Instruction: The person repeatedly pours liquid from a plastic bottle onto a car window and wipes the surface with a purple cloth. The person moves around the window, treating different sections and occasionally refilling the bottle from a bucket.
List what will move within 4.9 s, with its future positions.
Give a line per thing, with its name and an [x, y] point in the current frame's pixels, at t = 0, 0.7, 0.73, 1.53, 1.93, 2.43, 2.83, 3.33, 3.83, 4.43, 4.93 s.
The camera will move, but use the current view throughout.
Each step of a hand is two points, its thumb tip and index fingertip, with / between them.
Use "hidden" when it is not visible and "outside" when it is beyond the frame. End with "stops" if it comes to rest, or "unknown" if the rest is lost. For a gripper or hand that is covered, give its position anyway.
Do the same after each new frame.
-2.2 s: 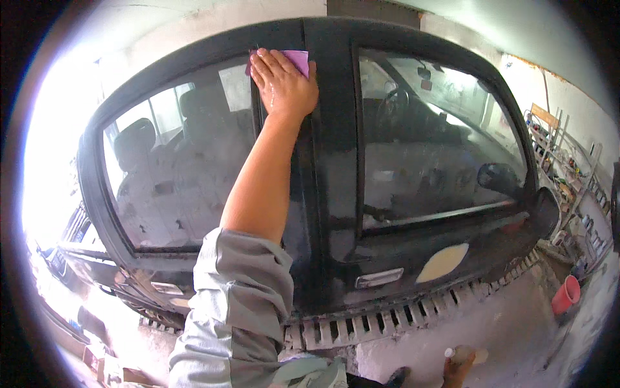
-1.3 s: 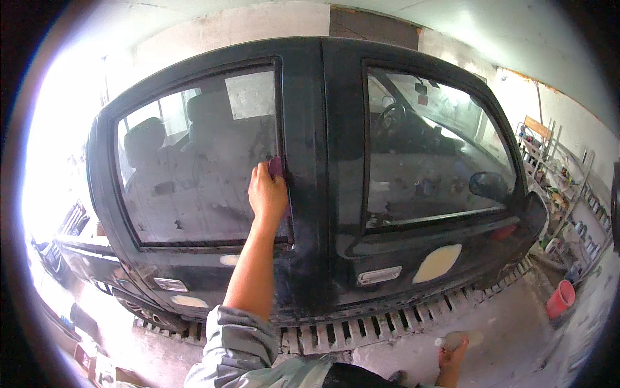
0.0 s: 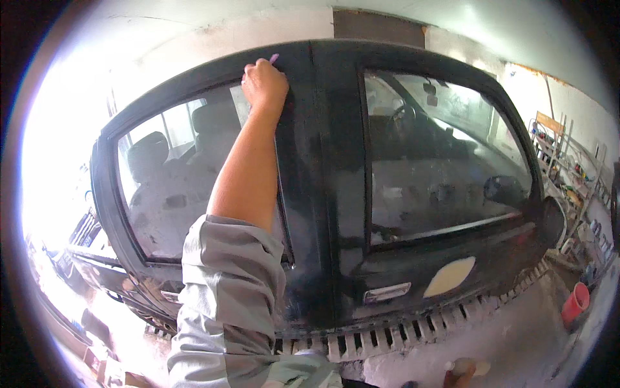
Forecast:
purple sanding cloth: [273, 61] [295, 246] [297, 252] [292, 234] [276, 288] [296, 261] [296, 270] [296, 278] [294, 260] [294, 274] [293, 280]
translucent plastic bottle: [469, 368] [480, 359] [481, 357] [479, 362] [478, 355] [482, 353] [482, 360] [482, 356] [490, 322] [348, 185] [307, 190]
left hand: [273, 69]/[265, 68] [295, 249]/[293, 243] [296, 254]/[294, 248] [293, 236]/[290, 231] [300, 267]/[301, 264] [295, 262]/[292, 253] [303, 258]/[298, 246] [302, 266]/[298, 251] [303, 253]/[298, 242] [300, 261]/[299, 257] [301, 262]/[299, 256]
right hand: [474, 358]/[467, 354] [487, 355]/[479, 353] [487, 354]/[480, 352] [486, 357]/[479, 355] [485, 350]/[477, 349] [488, 348]/[479, 348] [489, 355]/[480, 354] [486, 353]/[477, 352] [484, 328]/[487, 318] [321, 209]/[339, 173] [285, 212]/[298, 187]

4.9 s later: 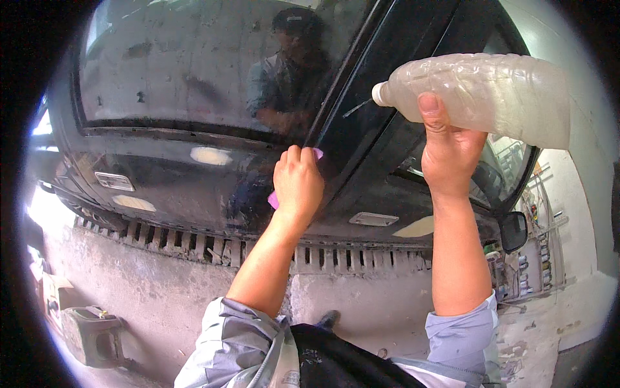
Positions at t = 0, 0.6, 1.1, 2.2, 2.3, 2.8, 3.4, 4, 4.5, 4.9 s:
purple sanding cloth: [294, 178] [310, 137] [272, 210] [355, 76] [351, 68] outside outside outside hidden outside
translucent plastic bottle: [478, 96] [485, 88] [485, 101] [494, 197] [491, 214] [463, 244] [466, 268] [460, 274] [456, 271] [458, 258]
left hand: [312, 158]/[313, 149] [328, 124]/[327, 119] [313, 172]/[312, 168] [352, 77]/[350, 69] [354, 71]/[352, 62] outside outside outside unknown
right hand: [428, 96]/[442, 78] [427, 93]/[442, 73] [431, 106]/[447, 83] [466, 193]/[484, 178] [471, 213]/[490, 197] [450, 244]/[462, 240] [456, 267]/[458, 264] [451, 269]/[453, 273] [448, 269]/[451, 270] [450, 256]/[453, 257]

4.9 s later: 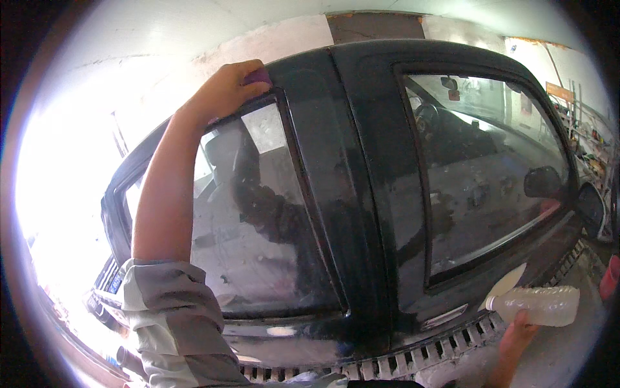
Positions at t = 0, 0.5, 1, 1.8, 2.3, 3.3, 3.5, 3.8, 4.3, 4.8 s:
purple sanding cloth: [256, 78] [250, 85] [261, 86] [231, 156] [215, 211] [277, 45] [276, 49] [321, 47] [361, 72] [382, 156]
translucent plastic bottle: [535, 306] [533, 310] [530, 295] [542, 271] [407, 60] [216, 12] [210, 19] [248, 6] [284, 21] [303, 50]
left hand: [260, 87]/[257, 82] [258, 89]/[255, 83] [260, 85]/[256, 82] [161, 143]/[159, 139] [205, 191]/[207, 178] [198, 110]/[187, 100] [243, 86]/[229, 88] [342, 60]/[314, 49] [324, 79]/[321, 52] [360, 264]/[377, 224]
right hand: [522, 313]/[533, 304] [522, 314]/[530, 310] [519, 302]/[529, 292] [518, 303]/[534, 266] [384, 126]/[409, 54] [196, 3]/outside [197, 8]/outside outside [271, 2]/outside [288, 63]/[334, 1]

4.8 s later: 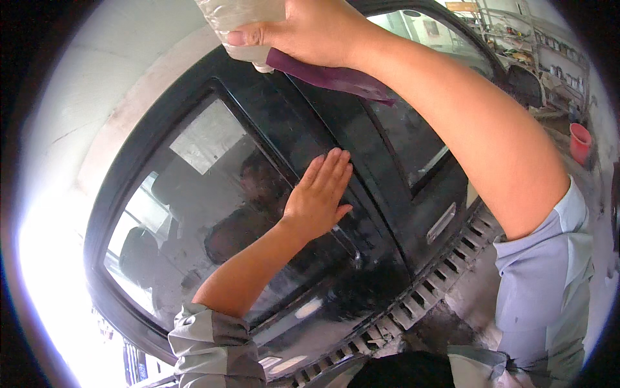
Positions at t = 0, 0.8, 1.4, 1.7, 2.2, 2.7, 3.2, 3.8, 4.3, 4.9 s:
purple sanding cloth: [331, 78] [327, 63] [408, 148] [414, 92] [172, 72] [99, 172] [159, 93] [243, 68] [93, 227] [111, 309]
translucent plastic bottle: [240, 19] [234, 18] [309, 40] outside [117, 55] [60, 167] [112, 86] [176, 9] [68, 228] [82, 303]
left hand: [349, 200]/[347, 156] [280, 62]/[263, 32] [376, 259]/[384, 234] [347, 183]/[347, 149] [159, 117]/[149, 114] [90, 247]/[80, 237] [149, 127]/[141, 130] [167, 112]/[163, 94] [97, 258]/[83, 246] [177, 335]/[158, 316]
right hand: [233, 29]/outside [224, 12]/outside [305, 80]/[320, 13] [302, 11]/outside [92, 63]/[118, 12] [51, 177]/[59, 128] [88, 89]/[106, 38] [161, 37]/[189, 4] [49, 229]/[46, 193] [79, 313]/[68, 281]

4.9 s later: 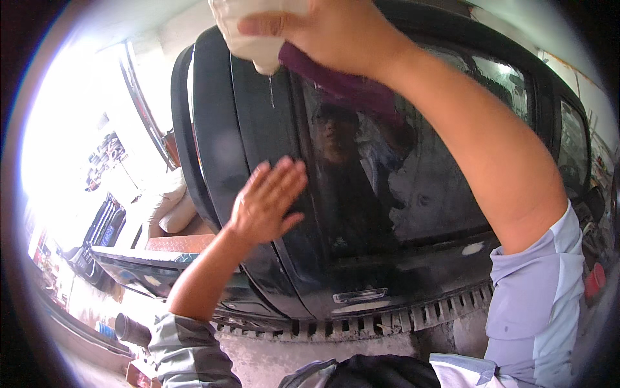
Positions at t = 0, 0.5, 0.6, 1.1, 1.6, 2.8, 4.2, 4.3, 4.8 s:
purple sanding cloth: [341, 85] [364, 74] [353, 113] [397, 237] [466, 293] [291, 52] [304, 5] [403, 10] [267, 5]
translucent plastic bottle: [257, 24] [276, 39] [265, 66] [331, 120] [495, 245] hidden hidden hidden hidden
left hand: [296, 213]/[301, 170] [276, 64]/[277, 46] [291, 127]/[290, 87] [322, 294]/[324, 270] [444, 308]/[440, 267] [279, 46]/[279, 43] [334, 19]/[315, 9] [400, 27]/[385, 12] [281, 8]/outside
right hand: [244, 18]/outside outside [253, 41]/outside [317, 199]/[338, 116] [458, 258]/[467, 239] [503, 327]/[495, 331] [494, 306]/[488, 312] [495, 307]/[488, 313] [506, 318]/[498, 323]

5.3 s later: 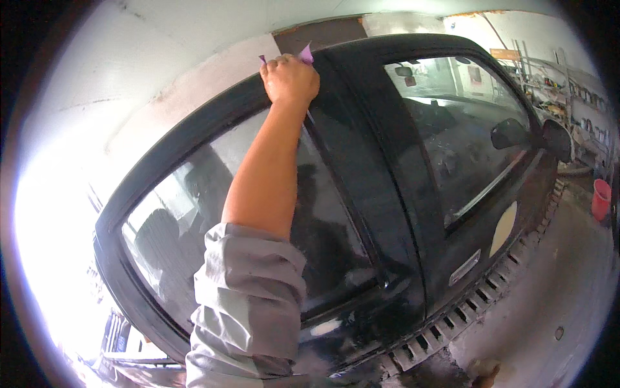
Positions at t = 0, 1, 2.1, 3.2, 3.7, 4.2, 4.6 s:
purple sanding cloth: [291, 60] [310, 64] [117, 253] [134, 261] [113, 229] [209, 352] [176, 330]
translucent plastic bottle: hidden hidden hidden [88, 182] [79, 231] [120, 292] [168, 311]
left hand: [303, 69]/[289, 64] [320, 70]/[304, 53] [126, 251]/[112, 240] [146, 272]/[126, 252] [125, 238]/[108, 218] [217, 357]/[203, 339] [194, 332]/[166, 323]
right hand: [488, 342]/[485, 348] [480, 328]/[477, 334] [455, 329]/[456, 334] [86, 202]/[92, 174] [71, 233]/[68, 203] [125, 320]/[125, 290] [169, 339]/[171, 317]

